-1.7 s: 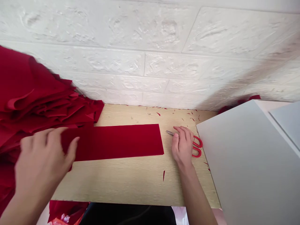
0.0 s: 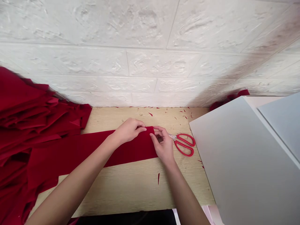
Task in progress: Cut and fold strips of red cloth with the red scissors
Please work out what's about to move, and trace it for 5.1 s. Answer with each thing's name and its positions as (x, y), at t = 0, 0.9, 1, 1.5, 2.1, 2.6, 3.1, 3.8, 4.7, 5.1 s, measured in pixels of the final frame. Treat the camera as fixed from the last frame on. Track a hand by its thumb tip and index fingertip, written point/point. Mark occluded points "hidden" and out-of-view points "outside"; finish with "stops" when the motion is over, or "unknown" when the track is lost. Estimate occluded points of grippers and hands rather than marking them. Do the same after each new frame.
left hand: (146, 128)/(142, 135) (149, 127)/(145, 134) (148, 126)/(144, 133) (146, 122)/(146, 126) (142, 120)/(144, 118) (144, 124)/(135, 129) (141, 123)/(145, 118) (141, 121)/(141, 124) (140, 121)/(142, 120) (140, 121)/(144, 117)
right hand: (152, 133)/(153, 128) (152, 133)/(156, 126) (152, 133)/(155, 127) (153, 135)/(154, 130) (155, 143)/(151, 145) (151, 144)/(151, 147) (152, 144)/(154, 143) (155, 142)/(157, 141) stops

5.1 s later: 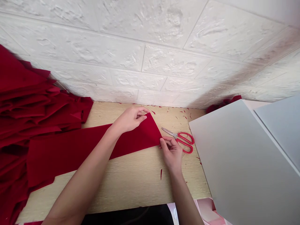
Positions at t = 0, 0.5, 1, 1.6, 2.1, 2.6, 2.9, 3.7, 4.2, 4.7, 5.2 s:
left hand: (148, 117)/(150, 114) (151, 116)/(148, 120) (151, 115)/(151, 115) (149, 117)/(150, 113) (149, 116)/(149, 111) (148, 116)/(149, 111) (149, 116)/(149, 111) (151, 118)/(152, 114) (152, 117)/(153, 116) (152, 119)/(157, 115) (153, 119)/(155, 115)
right hand: (161, 138)/(160, 139) (161, 138)/(161, 139) (162, 138)/(162, 139) (163, 138)/(164, 138) (163, 138)/(164, 138) (163, 138)/(164, 138) (164, 138)/(165, 137) (167, 137)/(164, 135) (164, 138)/(162, 143) (157, 121)/(155, 123) (155, 120)/(156, 130)

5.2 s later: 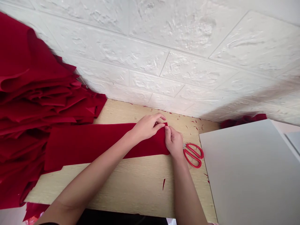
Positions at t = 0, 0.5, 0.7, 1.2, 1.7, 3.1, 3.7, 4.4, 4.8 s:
red cloth strip: (105, 139) (107, 137) (116, 143) (119, 142) (117, 143) (112, 142) (117, 143) stops
left hand: (163, 125)/(166, 121) (144, 124)/(138, 124) (124, 121)/(117, 125) (103, 118)/(98, 123) (102, 117)/(93, 126) (154, 157)/(155, 139) (96, 134)/(98, 120) (91, 144)/(97, 144) (104, 160)/(103, 142)
right hand: (166, 127)/(164, 137) (168, 128)/(169, 133) (169, 128)/(169, 133) (168, 128)/(170, 133) (168, 128)/(170, 133) (167, 128)/(168, 132) (171, 129)/(168, 128) (169, 127)/(175, 123) (139, 152)/(140, 146)

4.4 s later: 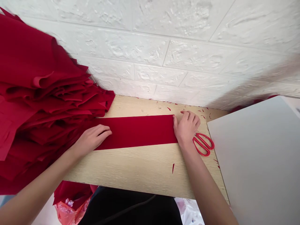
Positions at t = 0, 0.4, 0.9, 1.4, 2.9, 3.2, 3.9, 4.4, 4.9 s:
red cloth strip: (129, 132) (128, 132) (130, 129) (132, 130) (133, 133) (136, 134) (136, 129) stops
left hand: (106, 133)/(111, 134) (118, 146)/(115, 132) (128, 147)/(129, 138) (128, 145)/(131, 140) (122, 147)/(126, 140) (94, 144)/(104, 140) (96, 127)/(92, 128) (99, 125)/(93, 127) (98, 123)/(93, 125)
right hand: (176, 116)/(182, 112) (149, 138)/(149, 133) (143, 145)/(142, 138) (144, 144)/(142, 140) (154, 141)/(149, 142) (169, 144)/(162, 143) (176, 129)/(177, 131) (177, 127)/(179, 129) (178, 128)/(179, 129)

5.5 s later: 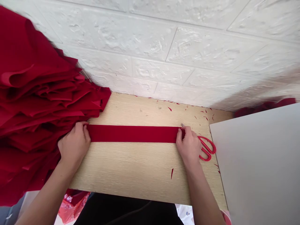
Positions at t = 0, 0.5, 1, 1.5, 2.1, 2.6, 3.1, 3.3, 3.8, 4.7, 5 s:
red cloth strip: (133, 134) (133, 134) (133, 133) (133, 134) (132, 134) (132, 134) (132, 134) (132, 134) (127, 134) (125, 136) (126, 137)
left hand: (86, 127)/(85, 124) (88, 126)/(84, 124) (88, 125)/(85, 125) (88, 125)/(83, 126) (88, 126)/(83, 127) (88, 126)/(84, 127) (86, 127)/(84, 127) (90, 132)/(90, 131) (178, 129)/(175, 126) (179, 131)/(176, 125) (180, 132)/(177, 132)
right hand: (181, 130)/(180, 131) (182, 130)/(181, 130) (181, 130)/(181, 130) (185, 130)/(184, 128) (186, 130)/(185, 129) (186, 130)/(187, 132) (186, 130)/(187, 131) (187, 131)/(186, 132) (189, 132)/(186, 133) stops

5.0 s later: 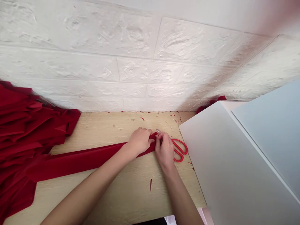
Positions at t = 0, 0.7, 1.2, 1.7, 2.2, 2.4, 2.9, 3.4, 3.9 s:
red cloth strip: (96, 157) (91, 162) stops
right hand: (159, 137)/(157, 139) (156, 143)/(158, 151) (155, 143)/(157, 152) (156, 142)/(157, 149) (156, 142)/(156, 150) (155, 142)/(157, 149) (155, 141)/(157, 147) (155, 140)/(158, 146) (154, 140)/(160, 143)

